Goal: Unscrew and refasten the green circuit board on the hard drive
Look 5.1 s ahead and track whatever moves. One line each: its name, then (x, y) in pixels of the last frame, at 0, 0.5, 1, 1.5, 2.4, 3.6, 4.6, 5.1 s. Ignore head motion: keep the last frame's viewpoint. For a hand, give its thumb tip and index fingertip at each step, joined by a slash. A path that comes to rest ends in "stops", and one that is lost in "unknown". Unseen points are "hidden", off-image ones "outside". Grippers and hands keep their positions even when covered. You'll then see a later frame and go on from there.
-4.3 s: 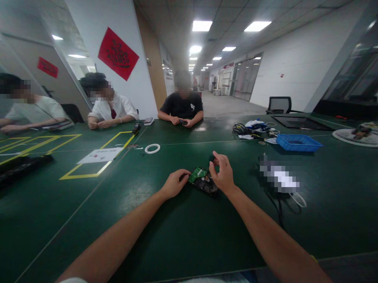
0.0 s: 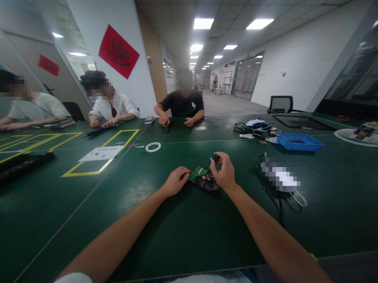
black hard drive: (205, 182) (205, 182) (205, 182) (205, 182) (202, 181) (188, 167) hidden hidden
green circuit board: (199, 172) (199, 172) (199, 172) (199, 172) (197, 173) (187, 157) hidden hidden
dark-handled screwdriver: (215, 160) (214, 160) (214, 160) (213, 159) hidden (206, 168) (218, 182) (219, 181)
left hand: (189, 174)/(193, 173) (188, 174)/(192, 173) (188, 174)/(193, 173) (188, 174)/(192, 173) (183, 168)/(182, 169) (179, 156)/(194, 158) unknown
right hand: (213, 161)/(216, 153) (211, 162)/(215, 152) (211, 161)/(217, 153) (212, 162)/(216, 148) (206, 195)/(207, 167) (197, 166)/(202, 162) (209, 166)/(208, 168) (209, 167)/(209, 167)

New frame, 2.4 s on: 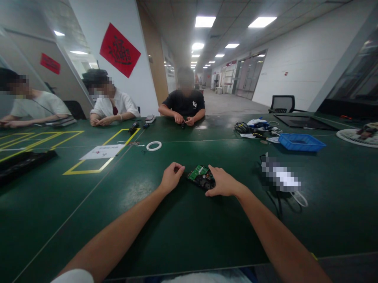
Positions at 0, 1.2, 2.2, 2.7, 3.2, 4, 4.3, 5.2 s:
black hard drive: (203, 180) (189, 166) hidden hidden (119, 160) (191, 181) (203, 182) (202, 184)
green circuit board: (198, 172) (188, 156) hidden hidden (146, 158) stops
dark-handled screwdriver: hidden (207, 168) (218, 181) (219, 181) (219, 181) (224, 182) (219, 170) (218, 168)
left hand: (184, 167)/(183, 168) (180, 155)/(195, 157) unknown
right hand: (207, 194)/(208, 167) (197, 165)/(202, 161) (209, 166)/(209, 167) (210, 166)/(209, 167) (210, 166)/(209, 167) (212, 162)/(212, 166) (212, 165)/(214, 172) (210, 166)/(212, 171)

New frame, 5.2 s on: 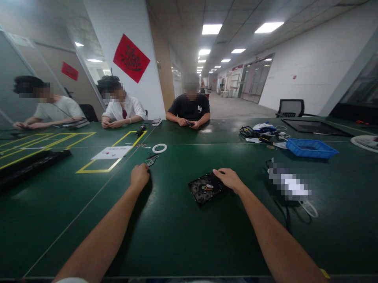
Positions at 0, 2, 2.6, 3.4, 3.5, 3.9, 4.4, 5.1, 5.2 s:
black hard drive: (206, 188) (206, 188) (206, 188) (206, 188) (205, 188) (206, 188) (214, 189) (205, 185) (205, 184)
green circuit board: (152, 160) (150, 157) (165, 158) (157, 154) (164, 154) (194, 159) (215, 172) (214, 184) (214, 184)
left hand: (150, 171)/(150, 169) (148, 157)/(146, 153) (163, 161)/(161, 159) (160, 156)/(159, 156) unknown

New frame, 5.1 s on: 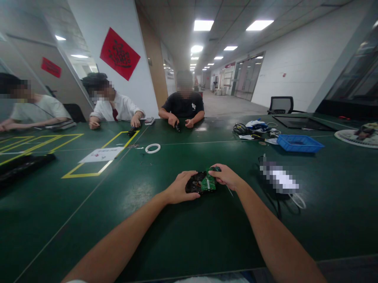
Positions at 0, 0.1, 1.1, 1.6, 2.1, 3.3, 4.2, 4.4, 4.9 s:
left hand: (198, 197)/(198, 172) (198, 197)/(199, 172) (199, 195)/(206, 182) (161, 162)/(161, 159) (140, 164)/(141, 162) (146, 158)/(144, 158) (207, 162)/(207, 164) (208, 162)/(207, 165) (210, 191)/(211, 178)
right hand: (208, 172)/(211, 170) (208, 172)/(210, 170) (206, 176)/(207, 170) (206, 175)/(209, 166) (207, 172)/(209, 168) (209, 173)/(213, 170) (208, 165)/(207, 164) (209, 165)/(208, 165) (211, 168)/(211, 169)

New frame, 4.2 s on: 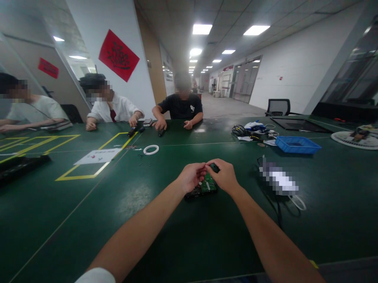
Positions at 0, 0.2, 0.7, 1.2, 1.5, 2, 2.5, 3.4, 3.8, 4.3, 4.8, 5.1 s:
dark-handled screwdriver: (214, 167) (213, 168) (214, 171) (224, 176) (224, 176) (224, 178) (216, 171) (216, 159) (213, 161) (214, 160) (210, 164) (208, 168)
left hand: (207, 164)/(206, 166) (207, 163)/(206, 166) (209, 193)/(210, 179) (206, 196)/(207, 180) (205, 195)/(207, 180) (205, 195)/(208, 180) (204, 196)/(206, 180) (198, 197)/(203, 181) stops
right hand: (207, 166)/(207, 166) (208, 166)/(207, 166) (210, 170)/(210, 171) (208, 172)/(209, 173) (207, 174)/(208, 173) (208, 175)/(209, 176) (213, 170)/(212, 169) (213, 163)/(215, 149) (211, 165)/(214, 151) (210, 165)/(213, 151) (209, 167)/(208, 153) (207, 170)/(203, 157)

